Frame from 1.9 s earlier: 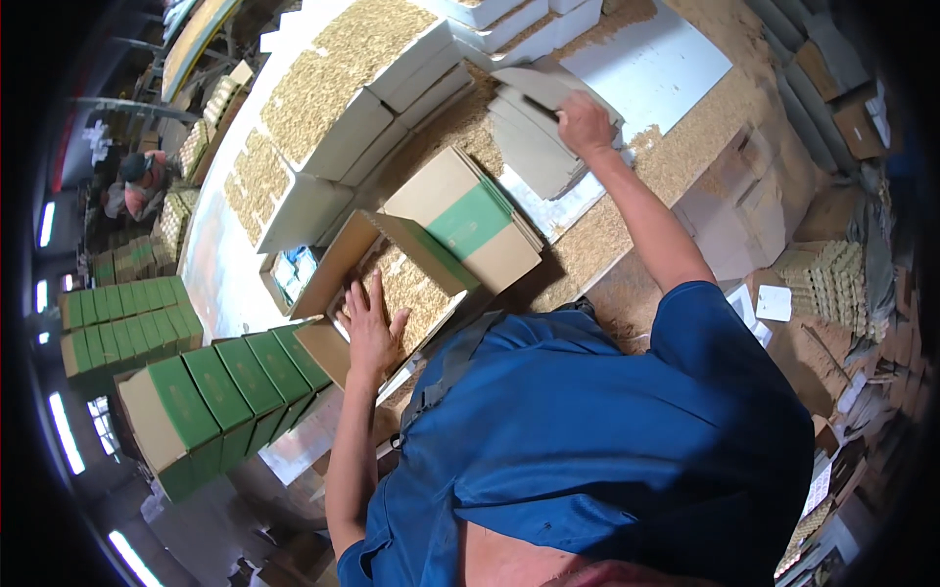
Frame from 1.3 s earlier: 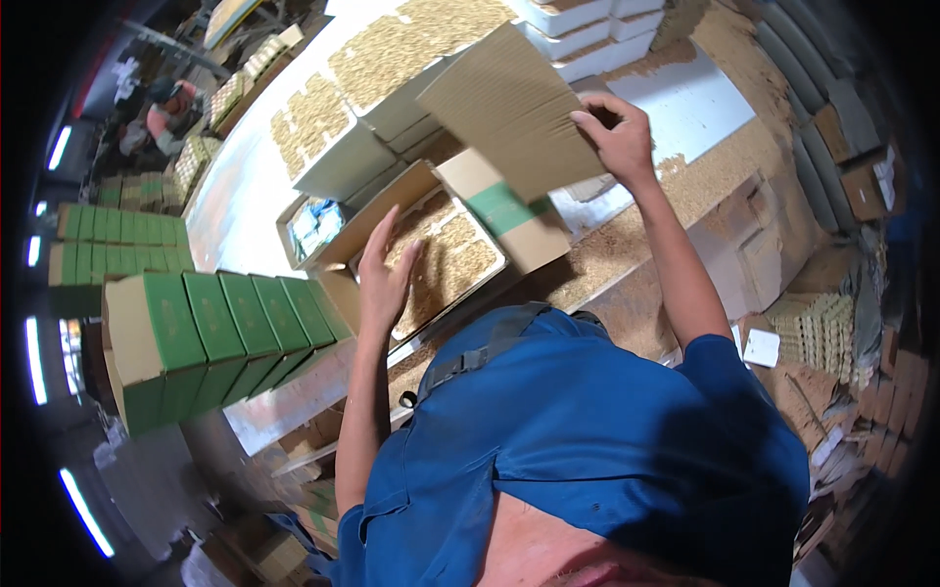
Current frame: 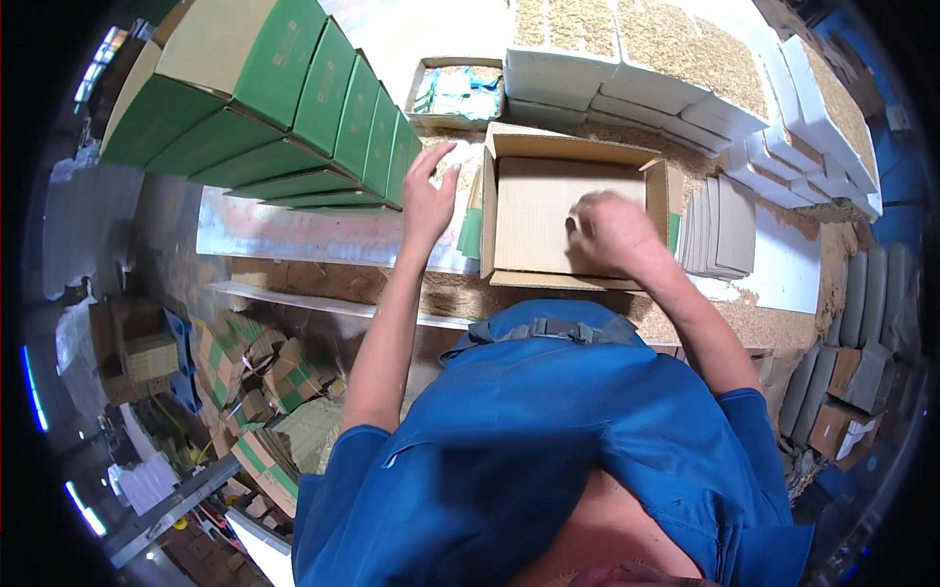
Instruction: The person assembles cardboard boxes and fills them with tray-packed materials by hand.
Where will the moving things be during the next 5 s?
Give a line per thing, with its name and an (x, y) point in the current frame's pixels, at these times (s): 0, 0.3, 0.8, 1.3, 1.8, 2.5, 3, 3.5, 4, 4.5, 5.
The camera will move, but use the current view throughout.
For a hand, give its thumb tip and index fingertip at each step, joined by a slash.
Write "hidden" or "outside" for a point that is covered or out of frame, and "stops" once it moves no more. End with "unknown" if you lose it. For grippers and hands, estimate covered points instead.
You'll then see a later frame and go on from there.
green and brown cardboard box: (570, 210) (570, 210) (572, 211) (571, 219) (563, 210) (550, 211) (605, 118) (208, 26) (182, 59) (181, 50) (181, 50)
small printed packet: hidden hidden (449, 82) (452, 84) (552, 216) (552, 216) hidden hidden hidden hidden hidden
left hand: (456, 167)/(453, 147) (472, 97)/(461, 86) (455, 82)/(453, 84) (441, 91)/(447, 76) (483, 210)/(473, 160) (508, 231)/(502, 188) (269, 196)/(255, 178) (141, 150)/(142, 133) (168, 168)/(168, 146) (150, 175)/(162, 146) (148, 174)/(158, 145)
right hand: (584, 239)/(584, 219) (578, 258)/(578, 239) (580, 268)/(580, 253) (625, 235)/(620, 217) (665, 211)/(661, 194) (608, 223)/(630, 195) (683, 180)/(656, 159) outside (179, 64)/(183, 37) (205, 9)/outside (512, 83)/(499, 49)

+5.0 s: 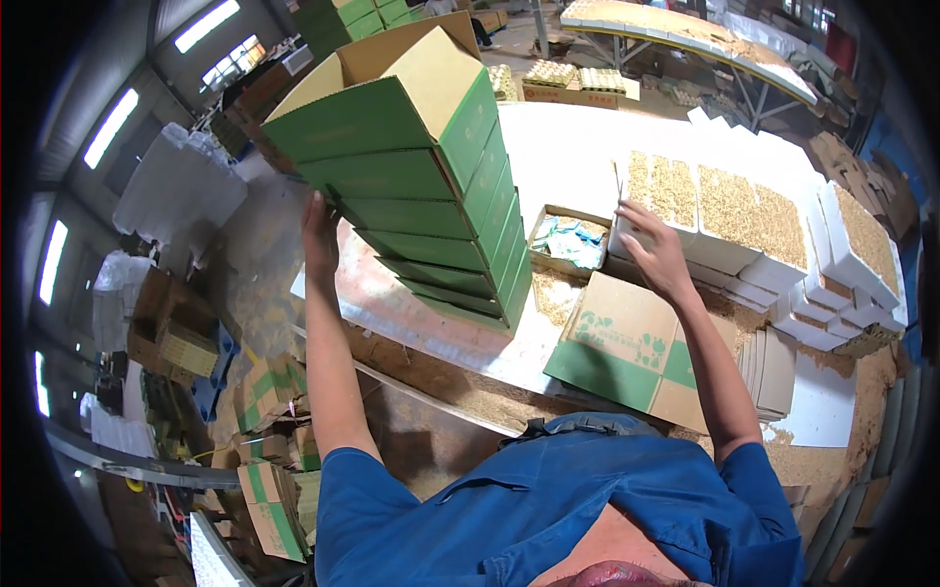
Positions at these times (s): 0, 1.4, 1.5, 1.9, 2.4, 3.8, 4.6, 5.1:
green and brown cardboard box: (639, 349) (648, 349) (648, 348) (672, 360) (680, 371) (685, 344) (667, 339) (662, 338)
left hand: (316, 196)/(330, 178) (570, 365)/(559, 355) (566, 367)/(558, 355) (582, 342)/(576, 328) (589, 335)/(592, 338) (628, 308)/(623, 269) (632, 388)/(639, 340) (626, 349)/(594, 300)
right hand: (624, 240)/(619, 213) (708, 376)/(724, 357) (711, 375)/(726, 359) (769, 330)/(771, 321) (774, 326)/(771, 320) (756, 326)/(751, 292) (708, 331)/(712, 315) (741, 276)/(730, 259)

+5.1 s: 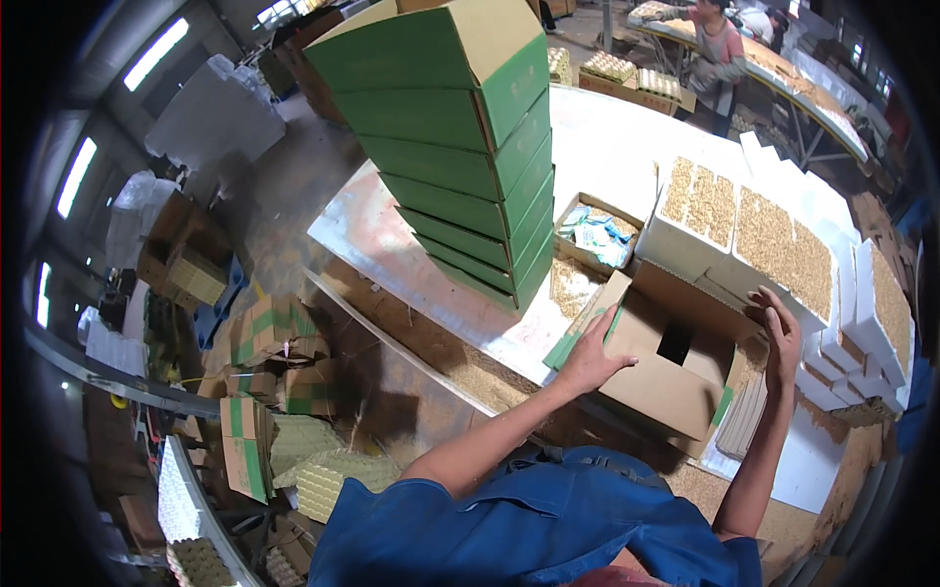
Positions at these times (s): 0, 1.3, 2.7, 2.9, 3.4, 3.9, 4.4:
green and brown cardboard box: (673, 357) (638, 395) (655, 365) (645, 361) (650, 359) (643, 359) (621, 412)
white foam tray of husks: (806, 279) (806, 279) (802, 286) (795, 302) (792, 337) (744, 384) (664, 355)
left hand: (632, 360)/(611, 302) (572, 308)/(575, 333) (611, 326)/(611, 332) (598, 325)/(598, 328) (601, 321)/(602, 324) (611, 320)/(613, 322) (587, 308)/(599, 320)
right hand: (765, 313)/(758, 293) (685, 453)/(715, 403) (810, 323)/(810, 332) (806, 344)/(803, 352) (805, 378)/(802, 369) (801, 406)/(788, 390) (721, 333)/(719, 341)

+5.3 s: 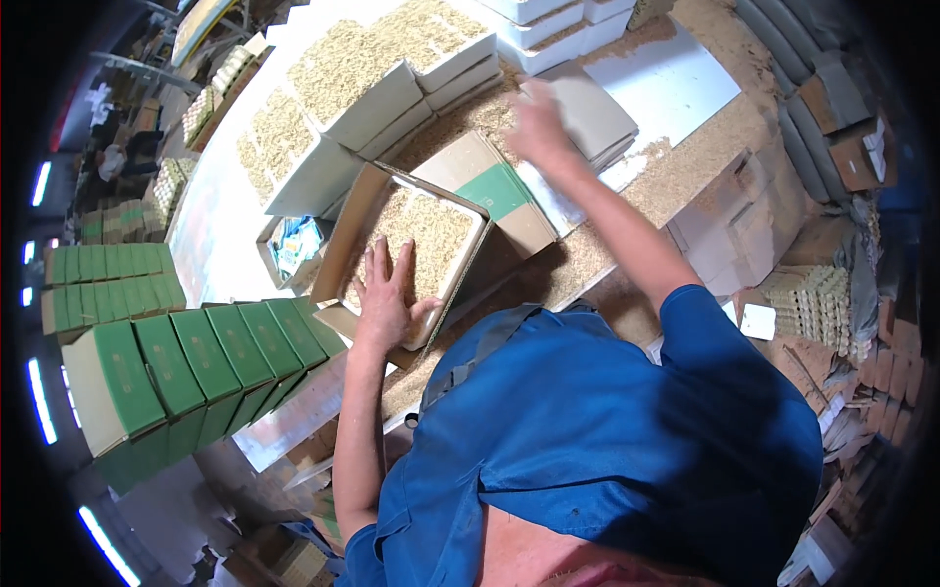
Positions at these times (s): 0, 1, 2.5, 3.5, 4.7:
green and brown cardboard box: (404, 261) (403, 265) (393, 277) (420, 265) (416, 263)
white foam tray of husks: (416, 252) (415, 257) (347, 307) hidden hidden
brown cardboard liner sheet: (586, 113) (541, 89) (369, 295) (398, 275) (401, 273)
small printed packet: hidden hidden hidden (293, 245) (272, 244)
left hand: (442, 306)/(409, 244) (434, 298)/(418, 246) (313, 248)/(304, 249) (298, 245)/(295, 247) (269, 244)/(268, 245)
right hand: (507, 126)/(508, 99) (592, 99)/(595, 99) (376, 227)/(375, 215) (450, 283)/(414, 244) (446, 281)/(415, 243)

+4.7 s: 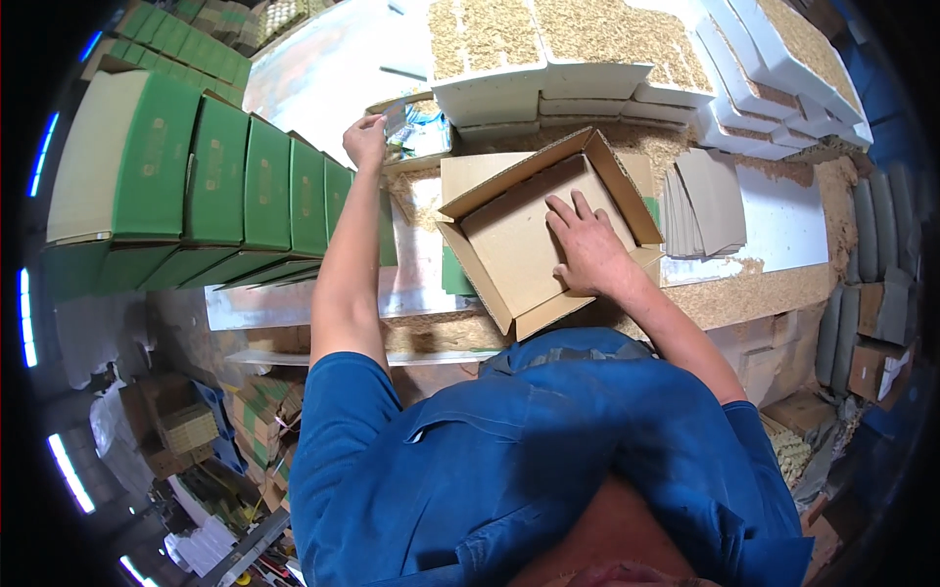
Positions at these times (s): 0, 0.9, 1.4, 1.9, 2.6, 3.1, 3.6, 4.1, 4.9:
green and brown cardboard box: (546, 235) (545, 234) (537, 234) (541, 220) (90, 106) (62, 257) (45, 274) hidden (51, 277)
small printed packet: (391, 120) (548, 278) (548, 278) (548, 278) hidden hidden hidden hidden hidden
left hand: (384, 118)/(380, 118) (442, 258)/(429, 235) (507, 281)/(467, 238) (505, 282)/(478, 234) (85, 246)/(93, 223) (91, 295)/(97, 257) (81, 306)/(88, 254) (83, 298)/(90, 244) (98, 279)/(109, 231)
right hand: (562, 267)/(558, 216) (644, 203)/(634, 186) (568, 216)/(563, 178) (613, 220)/(608, 195) unknown

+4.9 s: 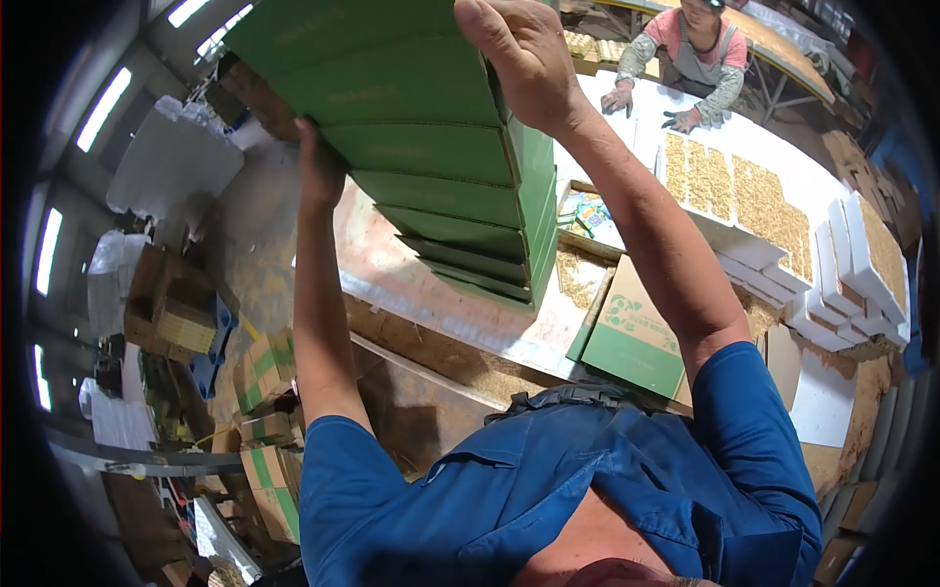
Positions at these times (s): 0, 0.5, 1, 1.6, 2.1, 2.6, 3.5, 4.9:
green and brown cardboard box: (382, 32) (397, 17) (404, 11) (362, 39) (355, 18) (336, 4) (327, 13) (288, 106)
right hand: (448, 11)/(444, 24) outside outside (542, 13)/(528, 10) (549, 3)/(532, 7) outside/(532, 6) outside (404, 139)/(371, 66)

